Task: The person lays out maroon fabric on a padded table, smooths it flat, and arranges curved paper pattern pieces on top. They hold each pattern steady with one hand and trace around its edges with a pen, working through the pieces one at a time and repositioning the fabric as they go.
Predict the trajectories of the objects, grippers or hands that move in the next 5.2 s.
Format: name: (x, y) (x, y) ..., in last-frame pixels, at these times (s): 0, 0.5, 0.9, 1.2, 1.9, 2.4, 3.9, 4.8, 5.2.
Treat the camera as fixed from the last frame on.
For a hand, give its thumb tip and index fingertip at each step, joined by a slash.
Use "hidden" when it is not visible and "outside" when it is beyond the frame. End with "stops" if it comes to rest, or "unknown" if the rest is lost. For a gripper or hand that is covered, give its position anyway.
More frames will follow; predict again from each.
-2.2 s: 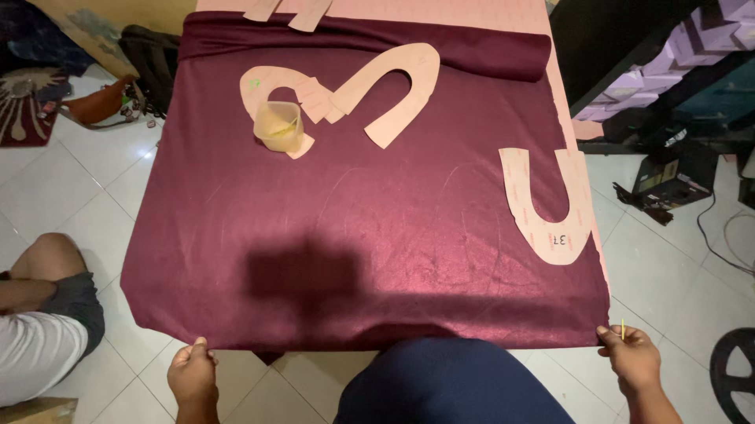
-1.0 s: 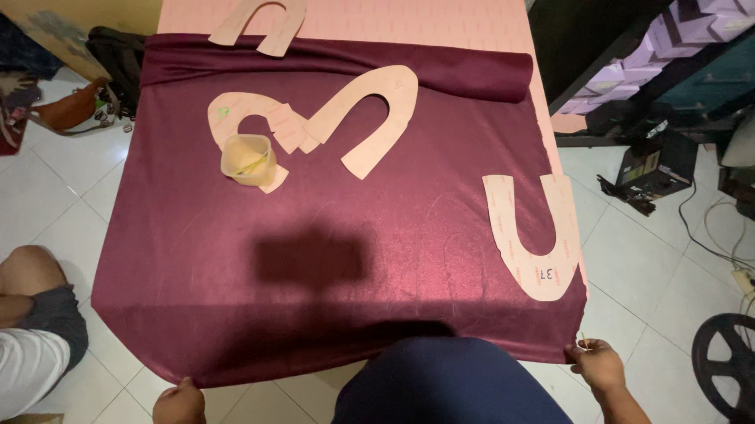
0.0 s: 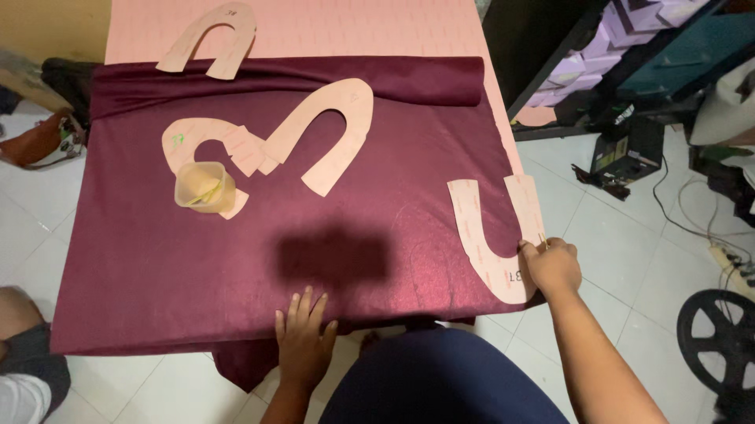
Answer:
pale U-shaped pattern with black 37: (510, 278) (516, 216) (481, 219) (481, 219) (479, 216) (479, 209) stops
small translucent plastic container: (204, 187) (204, 187) (204, 187) (204, 187) (204, 187) (204, 187) (204, 187) (204, 187) (212, 165)
thin yellow pen: (546, 245) (535, 199) (526, 164) (528, 162) (523, 161) (529, 175) (428, 231) (418, 227) (417, 226)
left hand: (335, 325)/(321, 296) (383, 283)/(370, 257) (445, 228)/(434, 198) (451, 211)/(444, 183) (447, 202)/(443, 179) (441, 206)/(430, 179) (306, 204)/(289, 182) (232, 120)/(195, 100) (212, 161)/(152, 146)
right hand: (521, 241)/(551, 242) (555, 172)/(558, 174) (508, 167)/(512, 169) (510, 165)/(514, 165) (513, 163)/(513, 158) (518, 178)/(524, 165) (418, 244)/(426, 224) (412, 242)/(420, 220) (412, 241)/(421, 218)

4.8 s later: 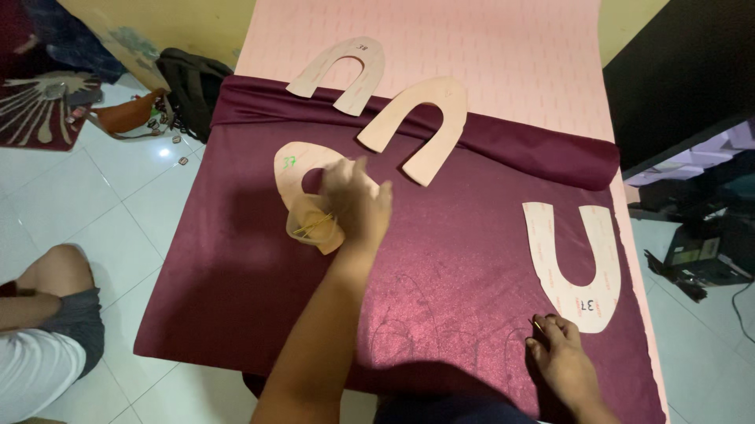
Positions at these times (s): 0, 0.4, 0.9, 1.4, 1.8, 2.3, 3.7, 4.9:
peach U-shaped pattern with green 37: (293, 159) (293, 159) (293, 159) (294, 160) (247, 175) (367, 185) (465, 226) (466, 226)
peach U-shaped pattern: (440, 92) (440, 92) (440, 92) (440, 92) (440, 92) (440, 92) (442, 82) (338, 241)
pale U-shaped pattern marked 38: (360, 48) (360, 48) (360, 48) (360, 48) (360, 48) (360, 48) (360, 48) (288, 65)
small translucent plastic container: (310, 219) (320, 198) (342, 137) (340, 151) stops
small pink paper pattern strip: (356, 190) (356, 190) (356, 190) (356, 190) (328, 192) (335, 197) stops
thin yellow pen: (538, 326) (536, 324) (534, 318) (530, 321) (535, 328) (547, 327) (476, 137) hidden
left hand: (389, 183)/(361, 157) (343, 210)/(292, 184) (373, 142)/(338, 118) (331, 208)/(275, 194) (292, 223)/(276, 218) (421, 277)/(397, 243) (506, 266)/(489, 236) (497, 253)/(479, 226)
right hand: (530, 342)/(540, 318) (530, 340)/(540, 316) (531, 334)/(537, 311) (530, 336)/(537, 314) (530, 346)/(537, 321) (540, 342)/(547, 324) (471, 139)/(471, 141) (381, 165)/(379, 166)

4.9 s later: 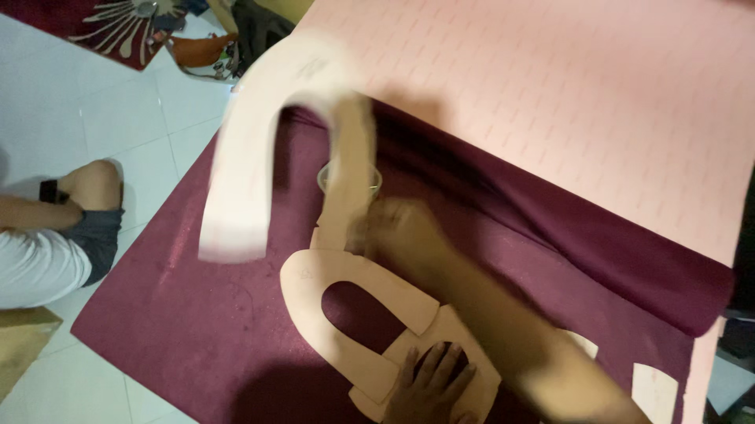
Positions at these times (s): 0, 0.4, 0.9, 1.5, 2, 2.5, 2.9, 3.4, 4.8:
maroon fabric: (436, 212) (436, 212) (420, 242) (414, 241) (408, 247) (412, 253) (395, 258) stops
pale U-shaped pattern marked 38: (307, 65) (268, 264) stops
thin yellow pen: hidden hidden hidden hidden (669, 199) (710, 206) (652, 292) outside outside
left hand: (485, 410)/(476, 357) (482, 422)/(477, 370) (486, 398)/(483, 358) (501, 381)/(489, 350) (494, 386)/(487, 351) (494, 387)/(488, 353) (481, 419)/(480, 365) outside/(486, 387) outside/(345, 415)
right hand: (366, 240)/(364, 238) (491, 266)/(501, 238) (661, 94)/(661, 89) (570, 109)/(572, 92) (652, 182)/(713, 191) (710, 199)/(733, 209) (656, 293)/(656, 281) outside outside

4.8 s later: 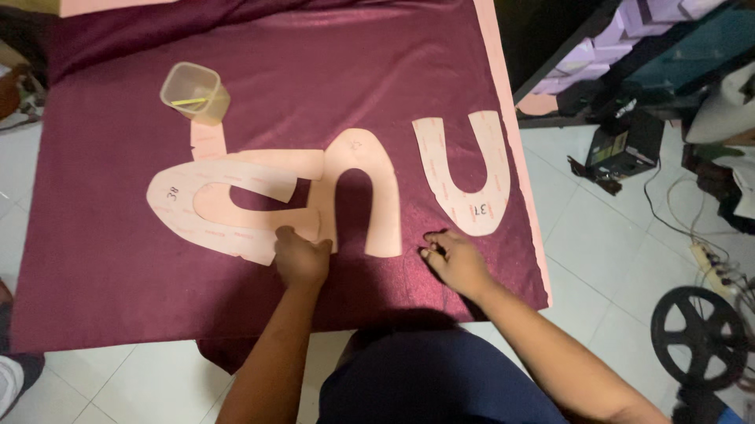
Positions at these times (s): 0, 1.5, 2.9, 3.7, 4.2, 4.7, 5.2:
peach U-shaped pattern with green 37: (356, 148) (432, 86) (424, 87) stops
thin yellow pen: (434, 246) (502, 153) (493, 171) (493, 179) stops
left hand: (327, 243)/(291, 232) (410, 215)/(392, 181) (395, 201)/(391, 175) (392, 205)/(390, 179) (396, 200)/(389, 179) (400, 192)/(397, 165) (401, 189)/(397, 164)
right hand: (424, 250)/(428, 236) (481, 157)/(480, 154) (473, 177)/(486, 163) (477, 186)/(484, 171) (477, 185)/(484, 171) (478, 184)/(483, 170) (476, 180)/(489, 167)

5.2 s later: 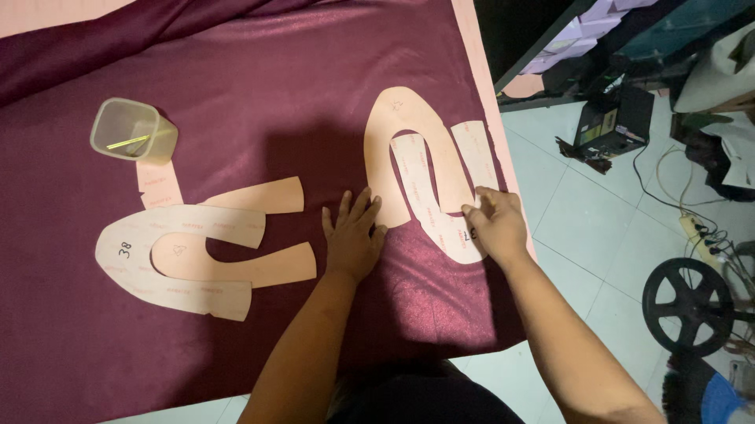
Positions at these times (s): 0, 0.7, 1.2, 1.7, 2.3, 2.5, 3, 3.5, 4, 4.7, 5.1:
thin yellow pen: (485, 205) (481, 203) (491, 193) (487, 179) (495, 170) (494, 168) (499, 173) (505, 183) (510, 181) (512, 181) (507, 185)
right hand: (465, 209)/(479, 191) (465, 206)/(481, 188) (481, 197)/(500, 182) (473, 188)/(498, 172) (469, 189)/(500, 177) (469, 188)/(505, 169) (475, 190)/(501, 167) (482, 198)/(505, 174) (486, 192)/(505, 174) stops

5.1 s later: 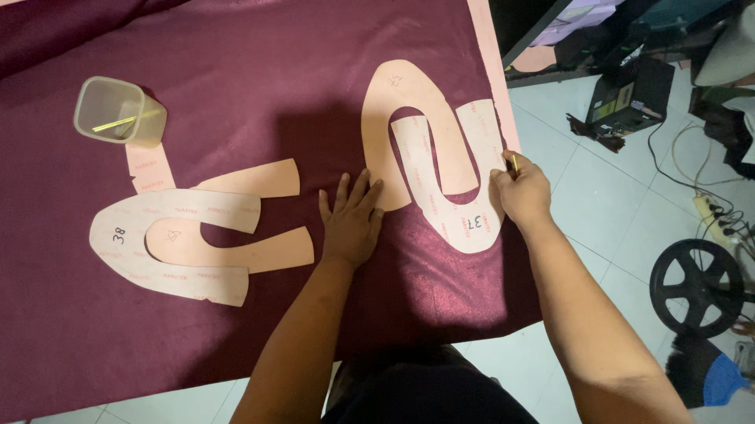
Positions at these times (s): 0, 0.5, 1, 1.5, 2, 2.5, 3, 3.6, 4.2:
thin yellow pen: (513, 165) (507, 165) (501, 165) (488, 177) (487, 180) stops
right hand: (494, 173)/(508, 154) (493, 171)/(504, 152) (484, 173)/(494, 159) (462, 193)/(477, 170) stops

